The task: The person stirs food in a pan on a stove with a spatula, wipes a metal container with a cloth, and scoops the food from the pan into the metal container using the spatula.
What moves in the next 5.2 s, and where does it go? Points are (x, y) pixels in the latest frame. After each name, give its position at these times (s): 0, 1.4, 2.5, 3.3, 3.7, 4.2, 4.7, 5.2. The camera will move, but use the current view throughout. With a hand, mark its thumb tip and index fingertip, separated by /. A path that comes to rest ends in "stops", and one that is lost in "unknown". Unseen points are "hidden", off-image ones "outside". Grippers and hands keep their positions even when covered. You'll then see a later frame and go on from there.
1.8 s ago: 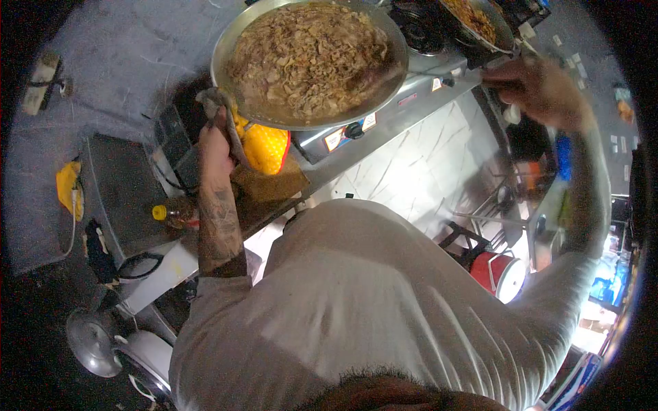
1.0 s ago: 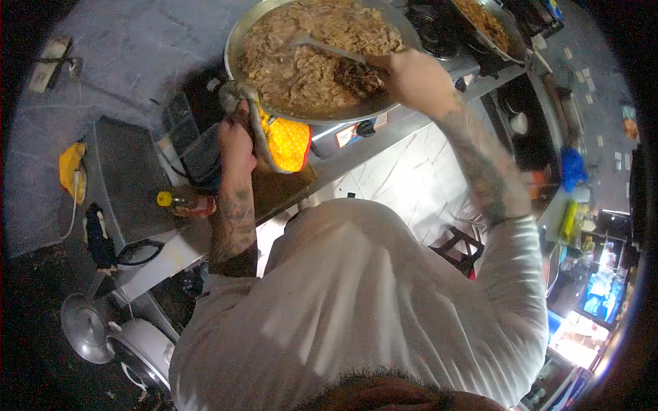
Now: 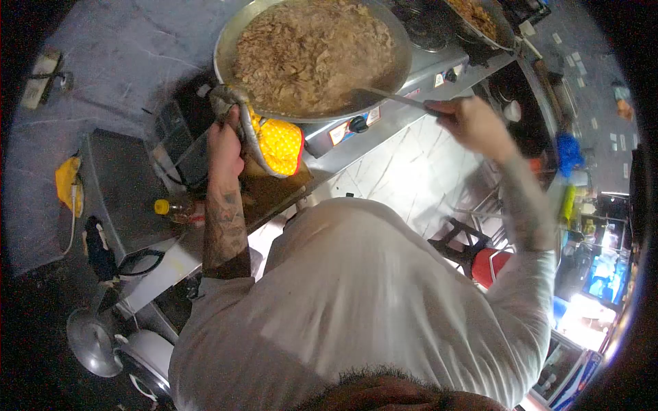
metal spatula with dark handle: (396, 98) (427, 49) (354, 42) outside outside (375, 27) (387, 47) (334, 25)
yellow and silver oven mitt: (265, 137) (262, 134) (260, 134) (245, 132) (235, 131) stops
left hand: (234, 107)/(239, 107) (237, 102)/(242, 102) (232, 102)/(237, 103) (220, 107)/(217, 116) (211, 101)/(214, 107) (216, 96)/(218, 100) stops
right hand: (448, 121)/(440, 106) (485, 54)/(465, 36) (413, 44)/(387, 37) outside outside (446, 23)/(447, 20) (432, 51)/(432, 50) (370, 34)/(352, 21)

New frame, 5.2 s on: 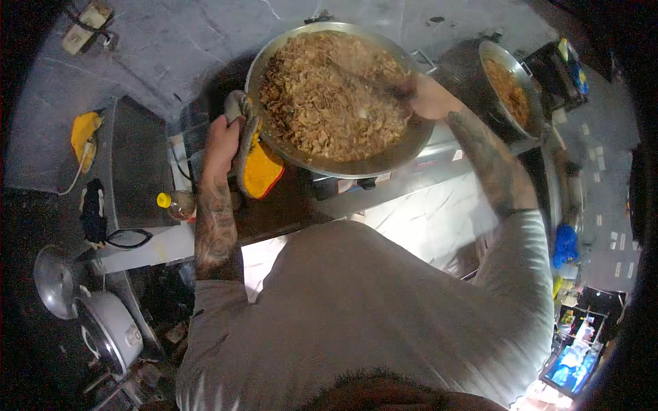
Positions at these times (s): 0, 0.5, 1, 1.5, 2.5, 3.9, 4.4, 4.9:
metal spatula with dark handle: (370, 81) (386, 93) (428, 109) (388, 93) (414, 133) (300, 111) (378, 78) (389, 115)
right hand: (401, 101)/(389, 82) (456, 102)/(430, 94) (486, 127)/(481, 118) (414, 113)/(403, 97) (476, 153)/(461, 142) (359, 106)/(352, 105) (451, 81)/(436, 72) (448, 138)/(431, 121)

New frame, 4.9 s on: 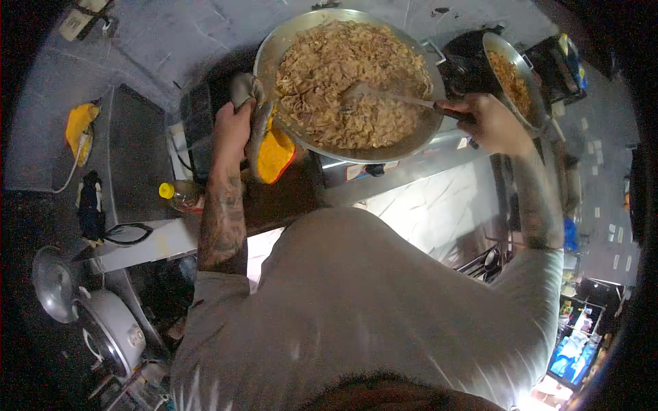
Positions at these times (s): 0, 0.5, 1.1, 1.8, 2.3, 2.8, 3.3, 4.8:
metal spatula with dark handle: (406, 100) (384, 77) (381, 93) (361, 77) (411, 126) (407, 125) (454, 53) (419, 116)
right hand: (464, 124)/(447, 106) (454, 106)/(435, 87) (456, 105)/(434, 88) (405, 104)/(397, 90) (481, 149)/(472, 135) (436, 141)/(427, 125) (494, 84)/(488, 65) (434, 141)/(428, 132)

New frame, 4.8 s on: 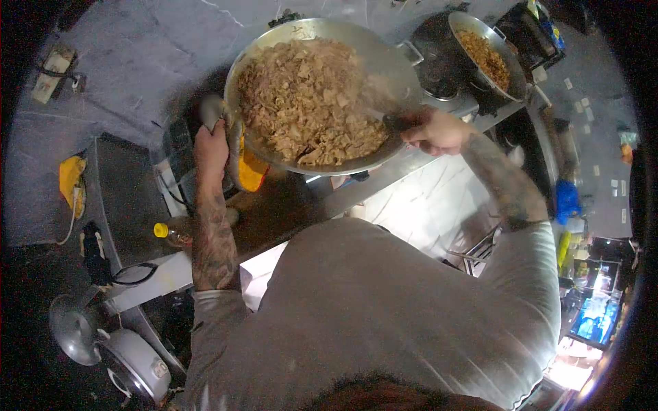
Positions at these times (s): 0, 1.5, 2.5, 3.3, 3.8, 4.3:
metal spatula with dark handle: (389, 116) (398, 68) (350, 68) (332, 39) (357, 23) (356, 57)
right hand: (407, 139)/(401, 130) (459, 75)/(433, 65) (400, 77)/(397, 71) (362, 47)/(345, 35) (405, 39)/(385, 26) (429, 64)/(397, 47)

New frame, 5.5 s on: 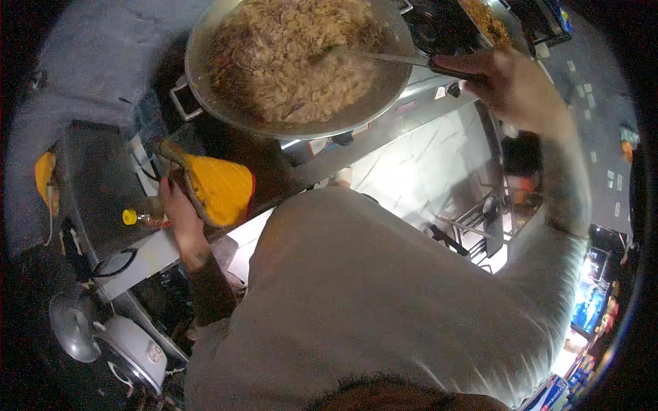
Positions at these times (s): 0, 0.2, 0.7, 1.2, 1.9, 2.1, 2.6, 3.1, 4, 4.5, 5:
metal spatula with dark handle: (396, 59) (434, 75) (383, 84) (381, 56) (403, 110) (366, 91) (396, 72) (373, 94) (370, 80) (398, 85) (346, 67)
yellow and silver oven mitt: (211, 185) (202, 162) (220, 140) (219, 142) (223, 145) (221, 143) (220, 144) (219, 143) stops
left hand: (176, 168)/(182, 162) (166, 140)/(170, 136) (193, 108)/(193, 111) (194, 110)/(196, 111) (191, 104)/(196, 103) (194, 107)/(199, 106) (192, 110)/(195, 106) (196, 110)/(197, 110) (195, 108)/(198, 105) (196, 108)/(197, 110) (195, 103)/(192, 109)
right hand: (475, 86)/(449, 64) (525, 109)/(503, 82) (437, 123)/(426, 104) (453, 79)/(425, 60) (479, 129)/(454, 108) (436, 132)/(432, 128) (482, 94)/(460, 72) (447, 113)/(435, 104) (441, 109)/(437, 98) (483, 123)/(467, 99) (413, 102)/(395, 77)

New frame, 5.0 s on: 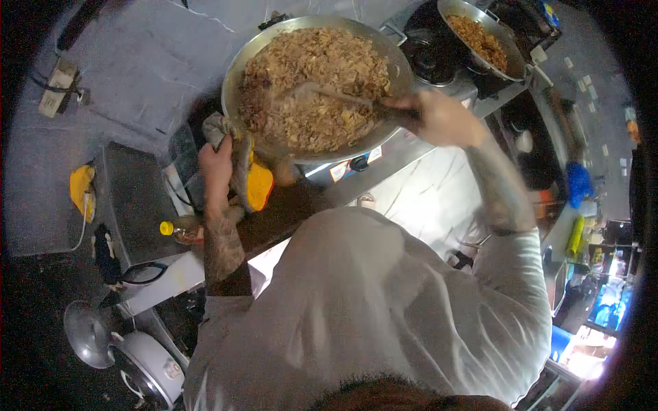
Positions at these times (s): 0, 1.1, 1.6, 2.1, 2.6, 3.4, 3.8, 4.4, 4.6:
metal spatula with dark handle: (350, 99) (406, 71) (370, 52) (314, 58) (292, 96) (336, 108) (380, 133) (408, 133) (468, 112)
yellow and silver oven mitt: (247, 170) (244, 165) (236, 161) (232, 205) (210, 215) (243, 214) (273, 220) (276, 215) (282, 215)
left hand: (230, 134)/(227, 140) (228, 129)/(223, 137) (224, 126)/(217, 137) (214, 182)/(212, 183) (199, 201)/(197, 196) (244, 213)/(239, 205) (315, 218)/(293, 199) (315, 216)/(298, 197) (321, 214)/(299, 196)
right hand: (406, 120)/(390, 102) (434, 92)/(430, 77) (398, 77)/(396, 72) (352, 76)/(348, 65) (363, 122)/(341, 105) (378, 152)/(374, 137) (417, 170)/(417, 153) (434, 179)/(423, 174) (470, 157)/(456, 148)

